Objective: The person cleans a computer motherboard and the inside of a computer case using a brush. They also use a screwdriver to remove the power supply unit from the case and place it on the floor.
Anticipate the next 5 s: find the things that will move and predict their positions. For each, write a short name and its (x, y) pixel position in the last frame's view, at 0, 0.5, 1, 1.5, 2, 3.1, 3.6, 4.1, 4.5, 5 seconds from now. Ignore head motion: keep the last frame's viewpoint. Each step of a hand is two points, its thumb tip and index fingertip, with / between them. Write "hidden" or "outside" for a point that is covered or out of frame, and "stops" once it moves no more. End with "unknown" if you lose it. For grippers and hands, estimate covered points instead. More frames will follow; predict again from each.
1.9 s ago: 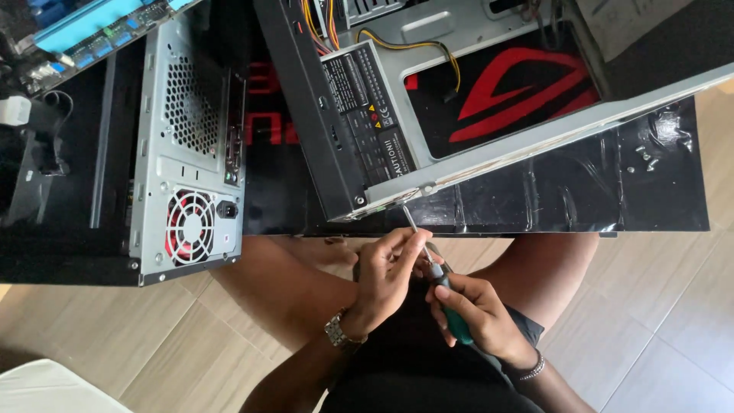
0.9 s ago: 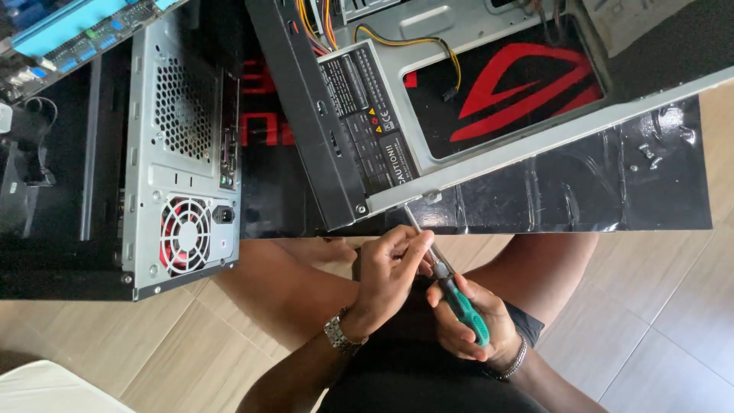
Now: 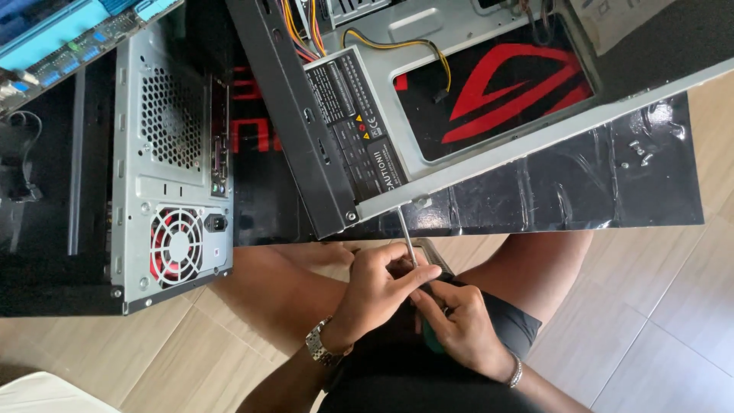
green-handled screwdriver: (417, 281) (429, 267) (427, 271) (424, 270) (432, 267) (436, 268) (425, 275) (439, 280) (468, 291) (549, 299)
left hand: (440, 269)/(424, 275) (446, 269)/(433, 263) (436, 286)/(443, 265) (430, 282)/(449, 254) (439, 287)/(444, 277) (447, 282)/(446, 269) (433, 286)/(448, 258) (450, 282)/(454, 258) (433, 239)/(441, 236) (547, 214)/(558, 204)
right hand: (412, 294)/(418, 326) (430, 302)/(437, 311) (432, 340)/(450, 318) (443, 314)/(419, 312) (441, 325)/(443, 309) (442, 332)/(445, 308) (453, 331)/(431, 308) (441, 344)/(454, 332) (479, 356)/(471, 343) (560, 367)/(570, 354)

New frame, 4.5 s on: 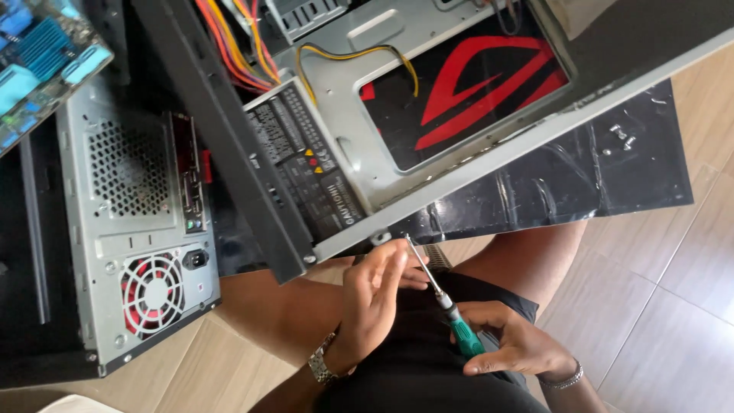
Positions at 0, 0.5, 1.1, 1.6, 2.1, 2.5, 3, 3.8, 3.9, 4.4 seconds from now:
green-handled screwdriver: (446, 303) (531, 300) outside outside (611, 327) stops
grey power supply unit with cables: (310, 161) (310, 161) (310, 161) (310, 161) (310, 161) (310, 161) (297, 128) (312, 112) (309, 107) (317, 75)
left hand: (404, 255)/(416, 248) (518, 217)/(529, 206) (594, 164)/(613, 143) (537, 276)/(542, 245) (377, 326)/(350, 331) (316, 264)/(248, 239) (301, 222)/(259, 226) (262, 252)/(254, 234) (278, 236)/(261, 234) (258, 226)/(268, 247)
right hand: (462, 368)/(457, 351) (546, 369)/(558, 352) (660, 214)/(697, 244) (634, 176)/(673, 172) (706, 144)/(720, 131) (443, 217)/(424, 137) (340, 211)/(233, 75) (370, 188)/(245, 67) (370, 182)/(242, 61) (387, 129)/outside

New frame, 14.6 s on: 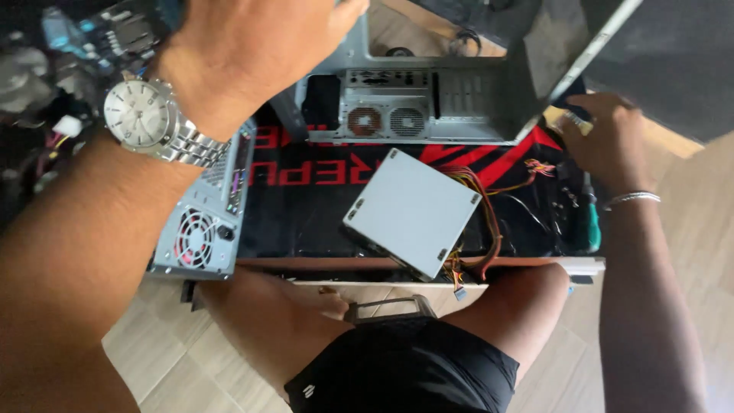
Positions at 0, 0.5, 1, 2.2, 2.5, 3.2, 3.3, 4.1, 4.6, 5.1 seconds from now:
wooden paintbrush with red tip: (568, 119) (558, 117) (579, 188) (479, 260) (478, 262) (486, 274) (504, 264) (498, 244) (468, 241) (460, 254)
motherboard with blue slots: (109, 40) (109, 40) (109, 40) (116, 50) (118, 49) (135, 175) (175, 203) (382, 221) (380, 226) (372, 217)
right hand: (562, 118)/(570, 98) (558, 127)/(570, 128) (594, 213)/(575, 179) (501, 298)/(494, 256) (495, 304)/(496, 270) (508, 294)/(461, 262) (521, 296)/(476, 269) (474, 237)/(470, 230) (449, 235)/(449, 223) (429, 243)/(449, 225)

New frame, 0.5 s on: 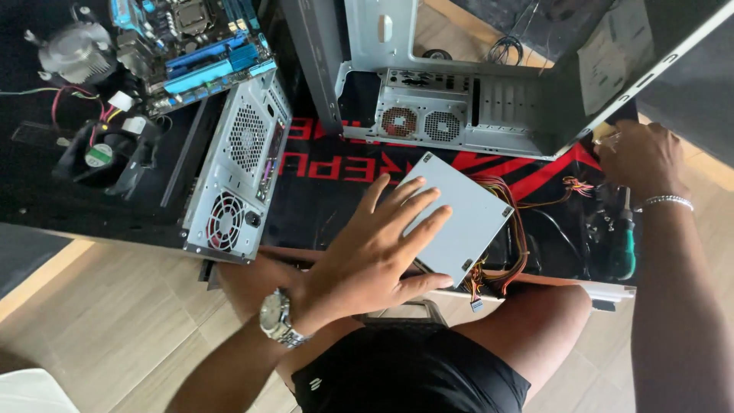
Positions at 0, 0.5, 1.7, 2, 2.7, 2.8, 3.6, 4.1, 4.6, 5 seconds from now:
wooden paintbrush with red tip: (606, 135) (629, 214) (508, 275) (507, 278) (519, 291) (543, 284) (539, 263) (508, 256) (496, 268) (566, 275)
motherboard with blue slots: (195, 44) (195, 44) (194, 38) (197, 37) (197, 157) (224, 186) (413, 224) (409, 228) (406, 219) (407, 210)
left hand: (454, 281)/(449, 209) (385, 210)/(361, 139) (254, 50)/(257, 92) (257, 53)/(242, 44) (305, 225)/(280, 212) (322, 271)/(275, 259) (389, 296)/(345, 321) (379, 291)/(336, 308) (374, 238)/(354, 256) (379, 235)/(364, 213)
right hand: (605, 146)/(618, 149) (644, 241)/(624, 203) (528, 317)/(524, 273) (520, 323)/(525, 287) (541, 314)/(492, 275) (558, 319)/(510, 285) (513, 252)/(510, 245) (488, 247)/(488, 235) (463, 253)/(487, 236) (553, 277)/(557, 253)

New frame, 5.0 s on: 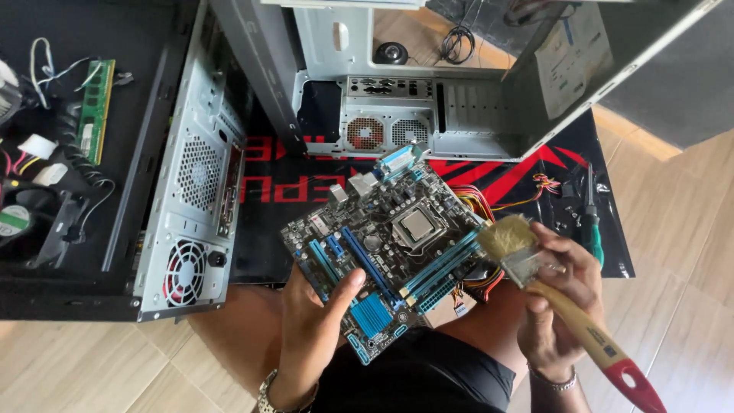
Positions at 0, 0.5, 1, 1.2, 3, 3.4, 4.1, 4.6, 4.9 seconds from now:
wooden paintbrush with red tip: (553, 298) (561, 280) (547, 293) (537, 316) (539, 321) (499, 364) (465, 379) (435, 340) (443, 336)
motherboard with blue slots: (388, 250) (388, 242) (389, 241) (388, 238) (368, 229) (367, 230) (400, 230) (413, 233) (408, 235)
left hand: (358, 273)/(338, 243) (360, 312)/(359, 292) (342, 318)/(367, 314) (348, 315)/(364, 313) (335, 307)/(339, 312) (340, 304)/(345, 307) (365, 287)/(372, 275) (372, 308)/(343, 290) (356, 295)/(338, 295)
right hand: (541, 303)/(540, 274) (533, 280)/(538, 252) (521, 284)/(528, 270) (514, 318)/(505, 308) (513, 319)/(515, 297) (469, 383)/(464, 351) (433, 399)/(433, 360) (393, 369)/(396, 334) (396, 337)/(401, 309)

